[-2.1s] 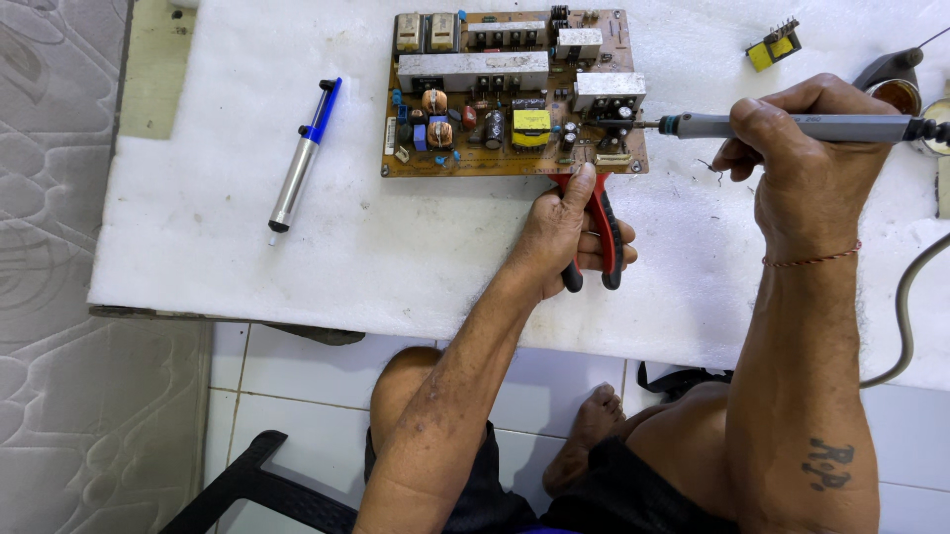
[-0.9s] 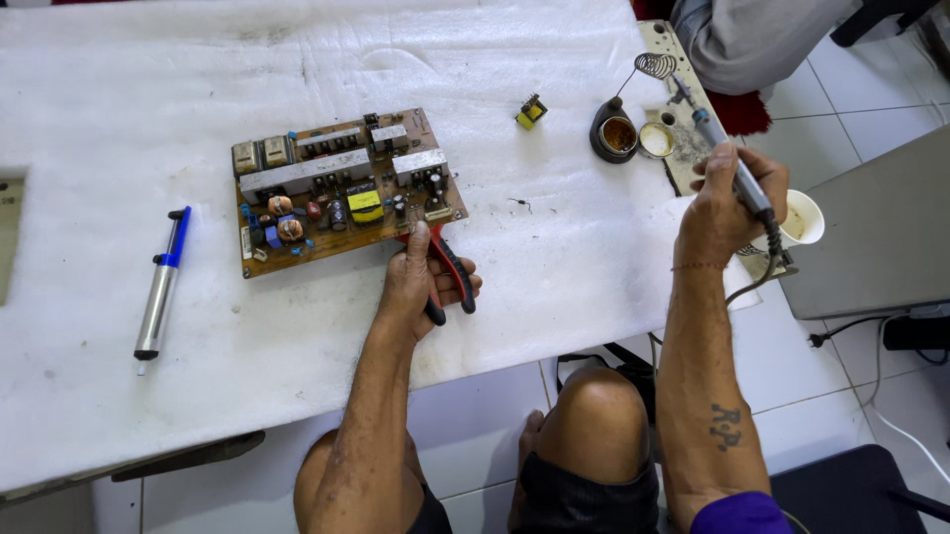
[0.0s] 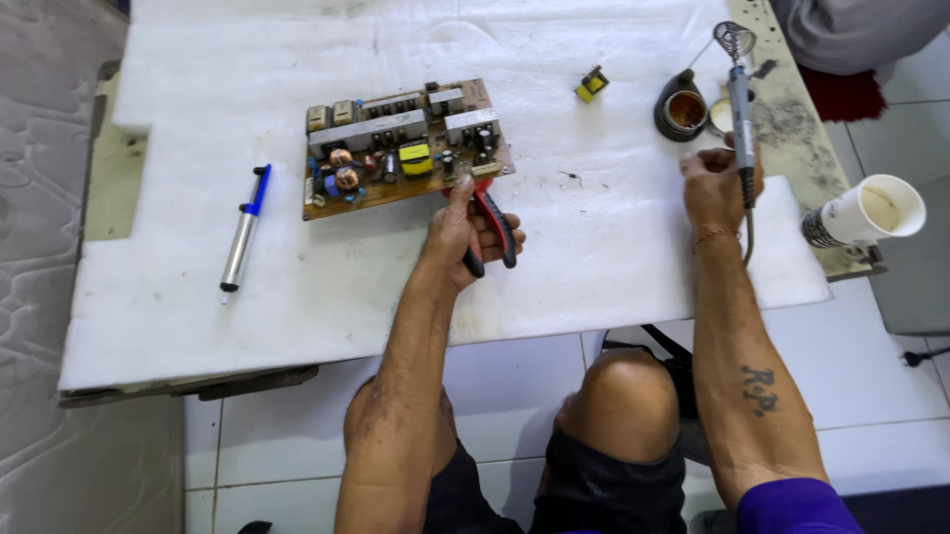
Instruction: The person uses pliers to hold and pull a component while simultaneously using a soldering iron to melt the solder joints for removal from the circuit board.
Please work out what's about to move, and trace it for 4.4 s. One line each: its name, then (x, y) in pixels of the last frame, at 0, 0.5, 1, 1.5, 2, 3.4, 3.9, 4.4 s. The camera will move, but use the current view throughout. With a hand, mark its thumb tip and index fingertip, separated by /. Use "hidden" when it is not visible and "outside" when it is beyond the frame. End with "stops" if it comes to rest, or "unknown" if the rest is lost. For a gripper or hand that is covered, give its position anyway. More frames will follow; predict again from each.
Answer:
red and black pliers: (482, 217) (477, 196) (478, 190) (484, 214) (488, 218) (482, 221) (490, 225) (491, 224)
clear tester screwdriver with red collar: hidden (422, 180) (562, 251) hidden hidden hidden hidden hidden
left hand: (466, 176)/(497, 208) (464, 150)/(495, 183) (464, 150)/(493, 186) (469, 175)/(497, 208) (473, 179)/(500, 208) (471, 180)/(498, 212) (474, 186)/(500, 212) (473, 188)/(497, 213)
right hand: (683, 153)/(717, 138) (489, 171)/(482, 138) (613, 270)/(611, 271) outside outside unknown

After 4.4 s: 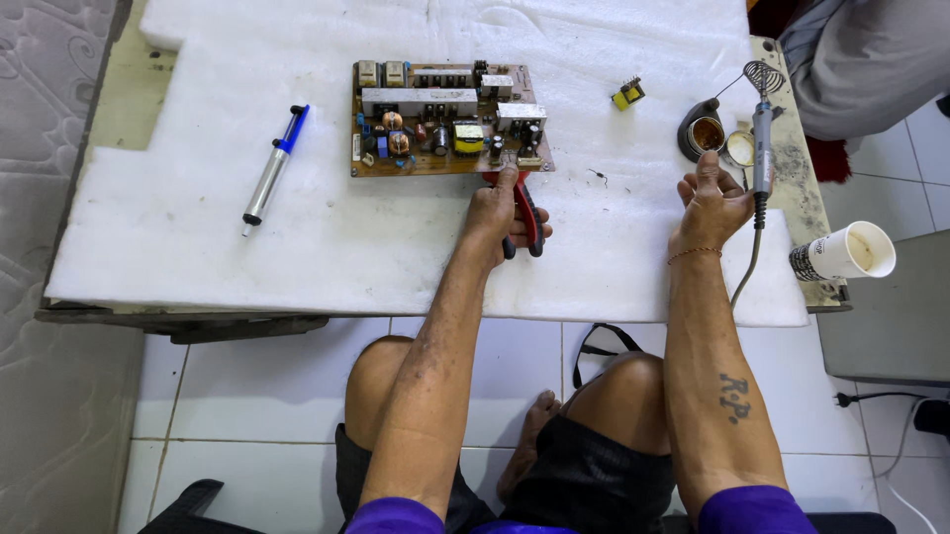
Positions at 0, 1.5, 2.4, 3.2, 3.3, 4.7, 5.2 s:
grey soldering iron: (763, 142) (628, 170) (597, 172) (572, 188) (571, 190) (571, 191) (578, 182)
right hand: (711, 149)/(758, 170) (616, 145)/(623, 168) (583, 151)/(587, 165) (556, 168)/(559, 176) (554, 173)/(555, 179) (558, 177)/(559, 183) (572, 166)/(569, 175)

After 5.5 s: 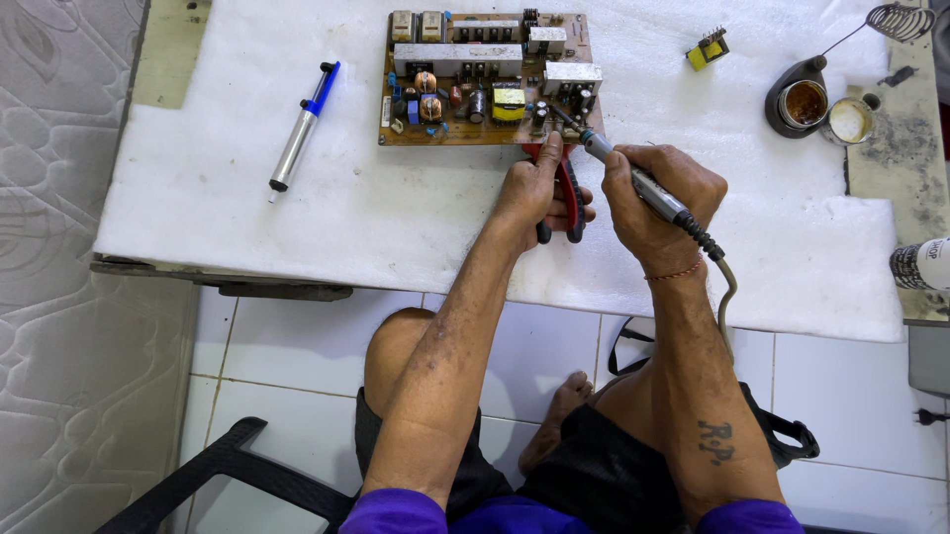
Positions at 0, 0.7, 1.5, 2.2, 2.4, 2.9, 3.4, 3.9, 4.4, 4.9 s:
grey soldering iron: (625, 169) (632, 162) (628, 164) (598, 194) (615, 179) (624, 176) (625, 175) (635, 166) (668, 92) (657, 101)
right hand: (613, 149)/(617, 158) (627, 144)/(625, 153) (622, 147)/(619, 157) (582, 172)/(586, 174) (596, 161)/(599, 166) (613, 154)/(614, 163) (612, 152)/(613, 161) (628, 143)/(625, 154) (650, 75)/(644, 86) (638, 87)/(634, 99)

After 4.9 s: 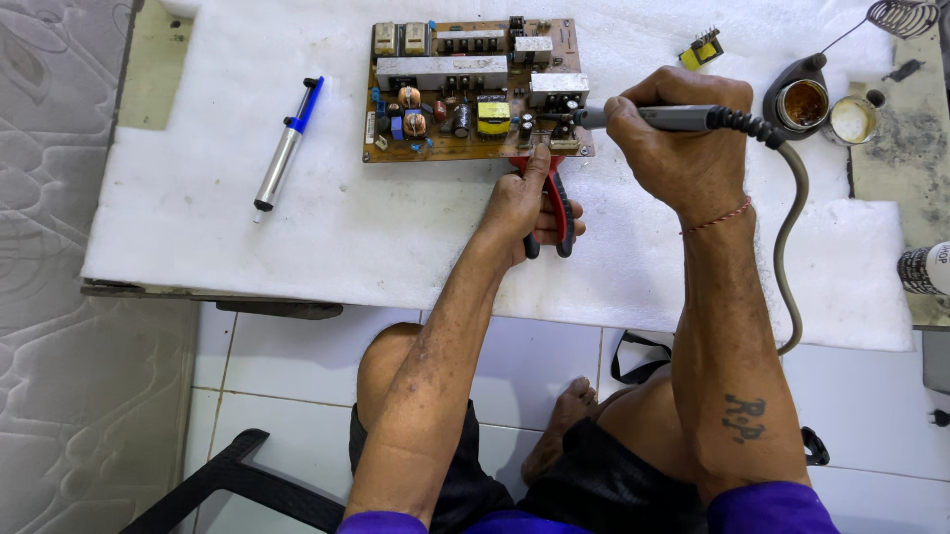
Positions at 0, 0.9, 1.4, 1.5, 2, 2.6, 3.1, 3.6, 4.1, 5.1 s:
red and black pliers: (546, 193) (540, 195) (536, 194) (536, 192) (519, 186) (519, 188) (515, 186) (508, 188) stops
grey soldering iron: (641, 117) (631, 95) (626, 100) (629, 96) (621, 94) (621, 97) (616, 94) (610, 95) (634, 106) (655, 103)
left hand: (541, 142)/(564, 197) (541, 145)/(560, 200) (542, 143)/(556, 200) (542, 141)/(556, 198) (530, 133)/(539, 190) (557, 185)/(544, 198) (548, 186)/(535, 202) (543, 187)/(527, 202) stops
right hand: (621, 104)/(618, 115) (615, 87)/(615, 101) (603, 90)/(605, 101) (605, 88)/(606, 101) (593, 83)/(598, 96) (595, 88)/(598, 105) (590, 85)/(595, 100) (586, 88)/(590, 98) (606, 92)/(607, 103) (629, 87)/(624, 103)

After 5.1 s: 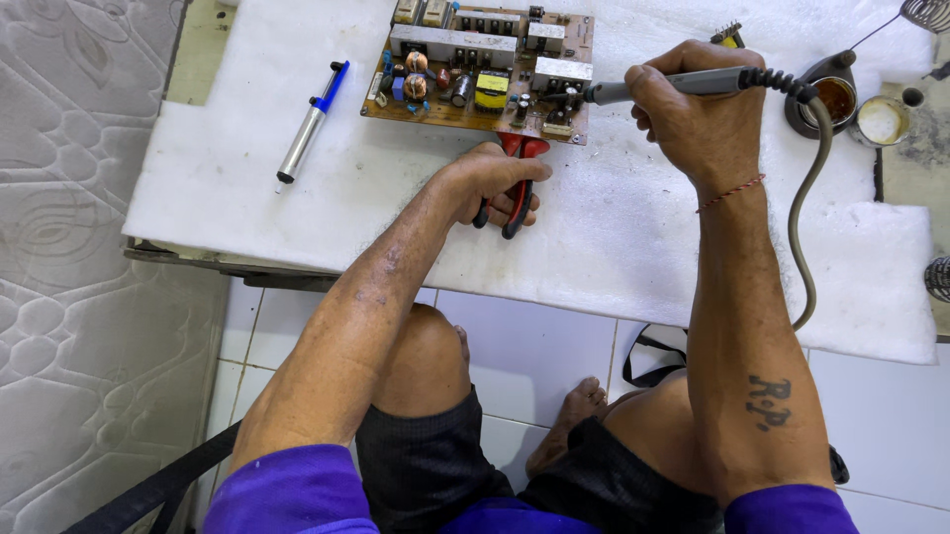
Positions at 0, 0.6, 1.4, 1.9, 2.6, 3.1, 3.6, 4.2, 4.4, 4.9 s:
brown circuit board: (482, 67) (477, 68) (485, 71) (479, 77) (471, 79) (474, 74) (462, 79) (465, 83) (472, 82) (473, 83)
red and black pliers: (512, 172) (513, 172) (526, 171) (529, 180) (509, 182) (527, 179) (488, 191) (502, 195) (505, 193) (530, 187)
grey soldering iron: (662, 86) (647, 126) (692, 120) (714, 100) (833, 67) outside outside (940, 81) outside (931, 97)
left hand: (548, 171)/(533, 183) (547, 172)/(534, 185) (561, 164)/(549, 182) (566, 167)/(557, 190) (546, 176)/(534, 192) (563, 163)/(553, 187) (528, 180)/(512, 199) (538, 182)/(526, 208) (545, 182)/(528, 209) (558, 165)/(545, 187)
right hand: (636, 70)/(632, 86) (631, 107)/(629, 118) (673, 95)/(669, 101) (717, 77)/(708, 92) (856, 59)/(847, 72) outside outside (896, 76)/(931, 85) (851, 122)/(877, 128) (525, 232)/(548, 214)

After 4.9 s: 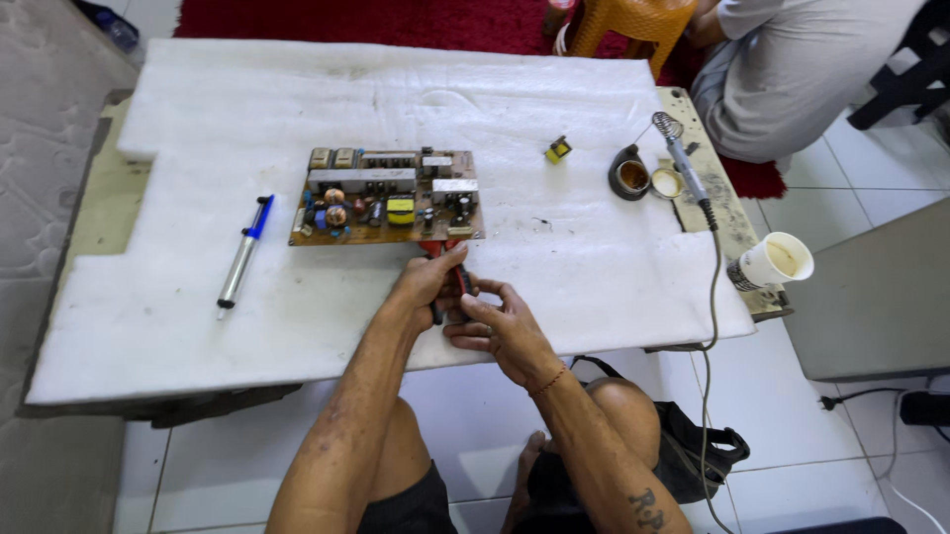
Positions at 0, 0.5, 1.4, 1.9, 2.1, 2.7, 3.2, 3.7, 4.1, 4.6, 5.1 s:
brown circuit board: (387, 196) (390, 193) (397, 190) (409, 185) (427, 190) (441, 198) (449, 199) stops
red and black pliers: (450, 268) (452, 269) (461, 260) (465, 249) (495, 247) (524, 249) (537, 253) (530, 256) (542, 253) (508, 260) (492, 257)
left hand: (468, 247)/(461, 267) (468, 235)/(465, 263) (394, 211)/(416, 231) (422, 207)/(444, 223) (443, 208)/(467, 221) (463, 212)/(485, 223) (465, 219)/(487, 229) stops
right hand: (460, 300)/(471, 285) (427, 326)/(474, 261) (446, 298)/(481, 257) (438, 279)/(479, 260) (471, 282)/(510, 253) (518, 288)/(539, 251) (533, 293)/(550, 255) (518, 287)/(542, 264) (534, 287)/(545, 262) (483, 284)/(506, 277) (472, 269)/(468, 269)

